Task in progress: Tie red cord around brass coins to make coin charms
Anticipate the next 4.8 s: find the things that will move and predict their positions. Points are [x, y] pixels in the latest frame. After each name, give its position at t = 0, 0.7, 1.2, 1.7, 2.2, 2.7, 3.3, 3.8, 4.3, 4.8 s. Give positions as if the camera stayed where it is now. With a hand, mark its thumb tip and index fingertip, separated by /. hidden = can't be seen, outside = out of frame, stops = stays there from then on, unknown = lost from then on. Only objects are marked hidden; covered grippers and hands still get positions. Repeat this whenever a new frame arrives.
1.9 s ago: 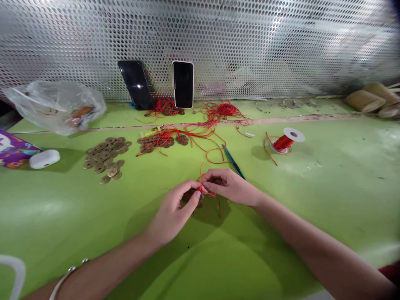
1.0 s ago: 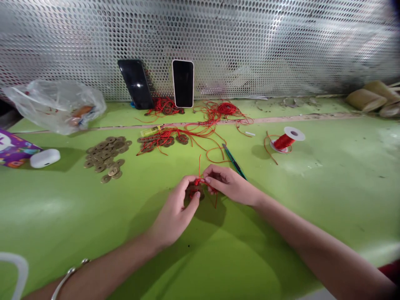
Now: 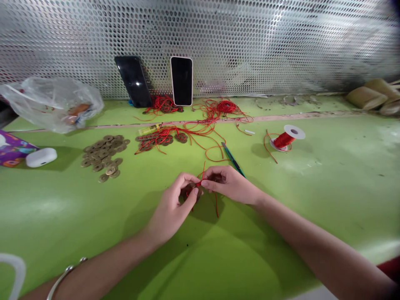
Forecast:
right hand: [199, 188]/[204, 188] [203, 180]/[208, 184] [201, 189]/[201, 182] [204, 189]/[197, 182] [204, 188]/[197, 179] [204, 188]/[196, 174] [201, 184]/[200, 175] stops

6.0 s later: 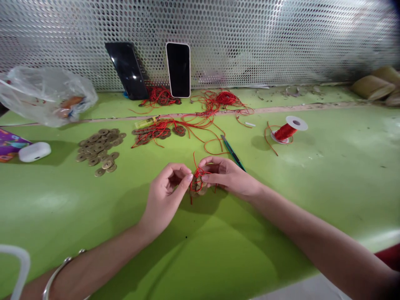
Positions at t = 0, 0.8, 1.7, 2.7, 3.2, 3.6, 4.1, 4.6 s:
left hand: [192, 176]/[190, 176] [193, 179]/[192, 179] [193, 179]/[194, 174] [196, 182]/[198, 173] [196, 182]/[198, 172] [195, 180]/[195, 174] [189, 175]/[196, 173] [198, 184]/[204, 170]
right hand: [200, 181]/[199, 169] [197, 180]/[198, 171] [197, 175]/[202, 170] [200, 169]/[209, 168] [199, 172]/[206, 169] [199, 175]/[199, 163] [200, 178]/[193, 172] [203, 187]/[195, 188]

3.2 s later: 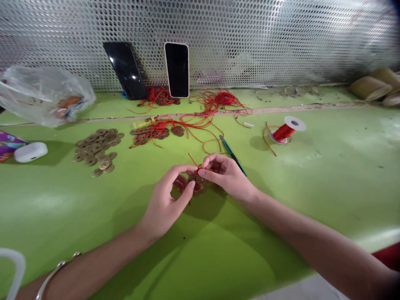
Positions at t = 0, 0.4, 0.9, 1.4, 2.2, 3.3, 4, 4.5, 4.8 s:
brass coin charm tied with red cord: [198, 181] [196, 181] [192, 177] [194, 186] [197, 184] [193, 184] [191, 185] [189, 182] [180, 177]
left hand: [194, 183]/[196, 173] [194, 181]/[193, 174] [187, 175]/[194, 173] [197, 184]/[203, 171] [202, 184]/[203, 192] [194, 181]/[199, 184] [199, 188]/[198, 185] [195, 181]/[192, 180] [186, 173]/[183, 172]
right hand: [197, 172]/[204, 169] [197, 176]/[198, 163] [198, 179]/[191, 173] [201, 188]/[193, 189] [203, 175]/[197, 168] [200, 172]/[197, 171] [201, 185]/[194, 182] [202, 186]/[196, 184] [199, 190]/[196, 193]

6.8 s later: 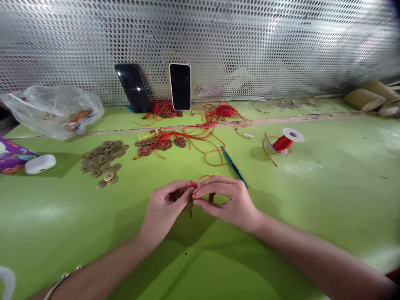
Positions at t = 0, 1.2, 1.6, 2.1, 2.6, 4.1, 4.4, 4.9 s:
left hand: [196, 191]/[198, 187] [196, 193]/[200, 186] [196, 194]/[201, 187] [199, 196]/[203, 191] [200, 199]/[203, 197] [192, 186]/[191, 184] [190, 185]/[189, 182] [188, 184]/[188, 180]
right hand: [198, 202]/[194, 201] [201, 193]/[198, 183] [201, 191]/[199, 188] [203, 188]/[205, 187] [205, 186]/[207, 184] [206, 192]/[209, 199] [210, 192]/[213, 197] [214, 192]/[215, 195]

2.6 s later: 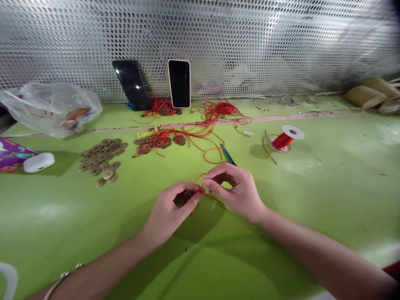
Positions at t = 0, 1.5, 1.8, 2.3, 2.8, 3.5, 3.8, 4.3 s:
brass coin charm tied with red cord: [194, 194] [185, 190] [184, 189] [183, 188] [185, 188] [185, 190] [192, 193] [193, 194]
left hand: [200, 196]/[203, 195] [191, 184]/[190, 182] [189, 182]/[189, 180] [188, 182]/[188, 177] [191, 183]/[191, 179] [190, 183]/[190, 179] [196, 191]/[199, 187] [197, 192]/[199, 189]
right hand: [204, 184]/[207, 182] [205, 190]/[209, 196] [209, 189]/[212, 194] [213, 189]/[215, 193] [210, 187]/[213, 191] [210, 189]/[214, 193] [207, 178]/[198, 174] [202, 188]/[199, 187]

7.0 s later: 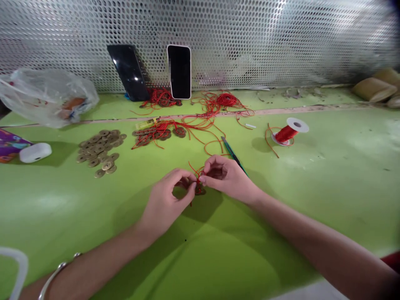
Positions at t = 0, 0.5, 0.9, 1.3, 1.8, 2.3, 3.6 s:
brass coin charm tied with red cord: [198, 185] [197, 186] [197, 185] [195, 182] [193, 181] [189, 181] [190, 180]
left hand: [195, 184]/[196, 185] [190, 186]/[193, 187] [195, 180]/[194, 180] [192, 179]/[192, 179] [191, 181]/[194, 181] [189, 180]/[193, 180] [191, 183]/[195, 176]

